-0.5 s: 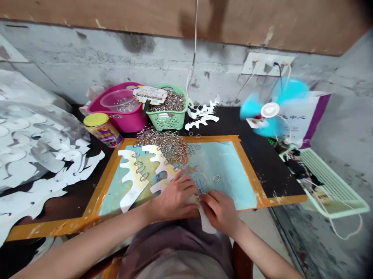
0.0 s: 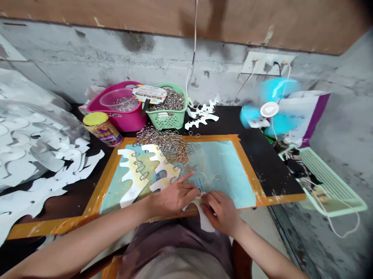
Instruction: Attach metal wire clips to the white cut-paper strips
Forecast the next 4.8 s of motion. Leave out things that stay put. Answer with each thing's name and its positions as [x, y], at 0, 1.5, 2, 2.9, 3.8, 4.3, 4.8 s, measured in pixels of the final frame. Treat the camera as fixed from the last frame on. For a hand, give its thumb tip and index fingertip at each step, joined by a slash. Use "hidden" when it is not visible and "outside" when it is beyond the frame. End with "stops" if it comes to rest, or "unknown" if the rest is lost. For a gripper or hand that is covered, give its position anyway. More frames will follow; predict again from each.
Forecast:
white cut-paper strip with wire clips: [203, 214] [198, 211] [193, 231] [189, 224] [187, 215] [192, 223] [182, 201]
left hand: [191, 195]/[197, 199] [193, 201]/[192, 196] [186, 224]/[181, 226] [186, 208]/[185, 213] [189, 203]/[188, 204] [188, 210]/[187, 209] [186, 198]/[176, 211]
right hand: [203, 204]/[202, 203] [199, 199]/[202, 206] [199, 212]/[199, 218] [189, 216]/[191, 223] [192, 212]/[203, 218] [200, 212]/[200, 224] [198, 201]/[198, 185]

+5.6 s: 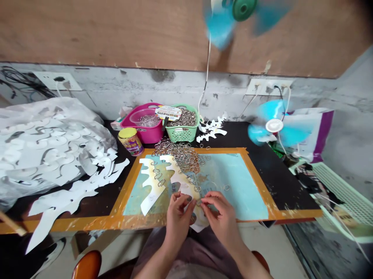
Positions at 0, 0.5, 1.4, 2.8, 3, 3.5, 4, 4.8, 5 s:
white cut-paper strip with wire clips: [195, 203] [194, 200] [209, 210] stops
left hand: [196, 199]/[194, 205] [198, 201]/[193, 203] [206, 200]/[213, 192] [208, 209]/[215, 206] [205, 207]/[214, 205] [205, 209]/[207, 211] [202, 202]/[210, 207] [201, 201]/[208, 201] [201, 211]/[210, 202]
right hand: [205, 204]/[201, 202] [205, 203]/[202, 203] [214, 202]/[210, 204] [221, 209]/[213, 195] [218, 209]/[213, 193] [215, 212]/[209, 209] [216, 210]/[209, 206] [214, 207]/[209, 200] [217, 210]/[209, 201]

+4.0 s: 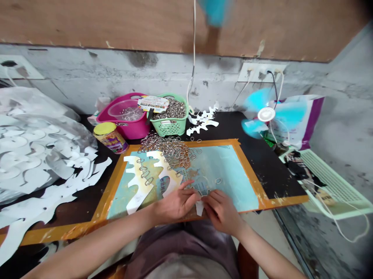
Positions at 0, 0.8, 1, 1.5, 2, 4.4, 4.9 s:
left hand: [192, 199]/[200, 203] [191, 198]/[198, 198] [191, 208]/[201, 198] [195, 211]/[198, 204] [197, 214]/[201, 203] unknown
right hand: [206, 206]/[200, 202] [205, 202]/[200, 196] [208, 205]/[200, 197] [203, 210]/[204, 212] [201, 213]/[203, 212] unknown

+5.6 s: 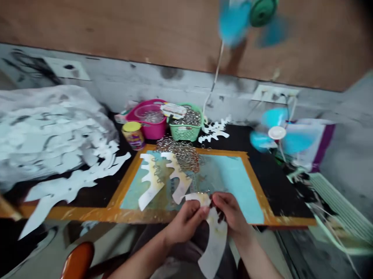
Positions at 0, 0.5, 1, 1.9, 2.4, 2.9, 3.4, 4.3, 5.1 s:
white cut-paper strip with wire clips: [214, 226] [212, 224] [203, 215] [198, 206] [196, 211] [212, 207] [208, 206] [213, 208] [207, 210]
left hand: [208, 206]/[200, 222] [202, 205]/[198, 223] [208, 220]/[198, 210] [198, 198]/[195, 198] [195, 212]/[192, 199] [195, 205]/[202, 194] [198, 205]/[200, 208] [198, 205]/[201, 210] [200, 208]/[203, 210]
right hand: [213, 195]/[217, 211] [211, 218]/[209, 226] [206, 202]/[208, 209] [205, 200]/[200, 198] [209, 203]/[204, 208] [204, 204]/[199, 204] [208, 206]/[200, 202] [206, 206]/[199, 206] [208, 208]/[202, 209]

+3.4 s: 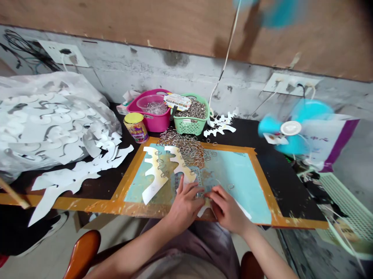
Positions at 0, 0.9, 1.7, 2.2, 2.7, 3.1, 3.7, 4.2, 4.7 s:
white cut-paper strip with wire clips: [213, 204] [218, 206] [212, 208] [212, 208] [221, 204] stops
right hand: [213, 203]/[205, 199] [210, 204]/[204, 203] [213, 206]/[207, 206] [211, 206]/[207, 208] [217, 210]/[208, 206] [217, 215]/[209, 194] [218, 213]/[209, 201] [216, 217]/[204, 212] [217, 212]/[209, 206]

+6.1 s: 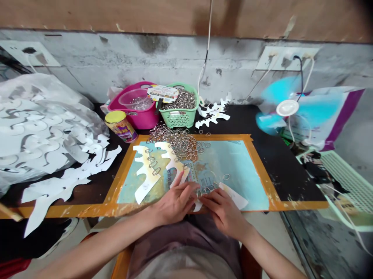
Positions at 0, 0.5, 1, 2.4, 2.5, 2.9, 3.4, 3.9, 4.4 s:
white cut-paper strip with wire clips: [216, 197] [216, 197] [214, 197] [212, 199] [212, 200] [204, 213] [200, 201] [201, 204] [201, 212]
left hand: [192, 199]/[202, 190] [192, 199]/[200, 197] [196, 200]/[200, 198] [195, 216]/[198, 202] [193, 213]/[197, 203] [200, 210]/[199, 212] [174, 197]/[185, 182] [205, 200]/[195, 211] [197, 206]/[195, 215]
right hand: [211, 208]/[196, 199] [209, 204]/[199, 194] [208, 201]/[202, 197] [204, 196]/[203, 193] [204, 198]/[204, 198] [205, 208]/[208, 210] [207, 205]/[210, 214] [207, 203]/[215, 218] [207, 198]/[207, 213]

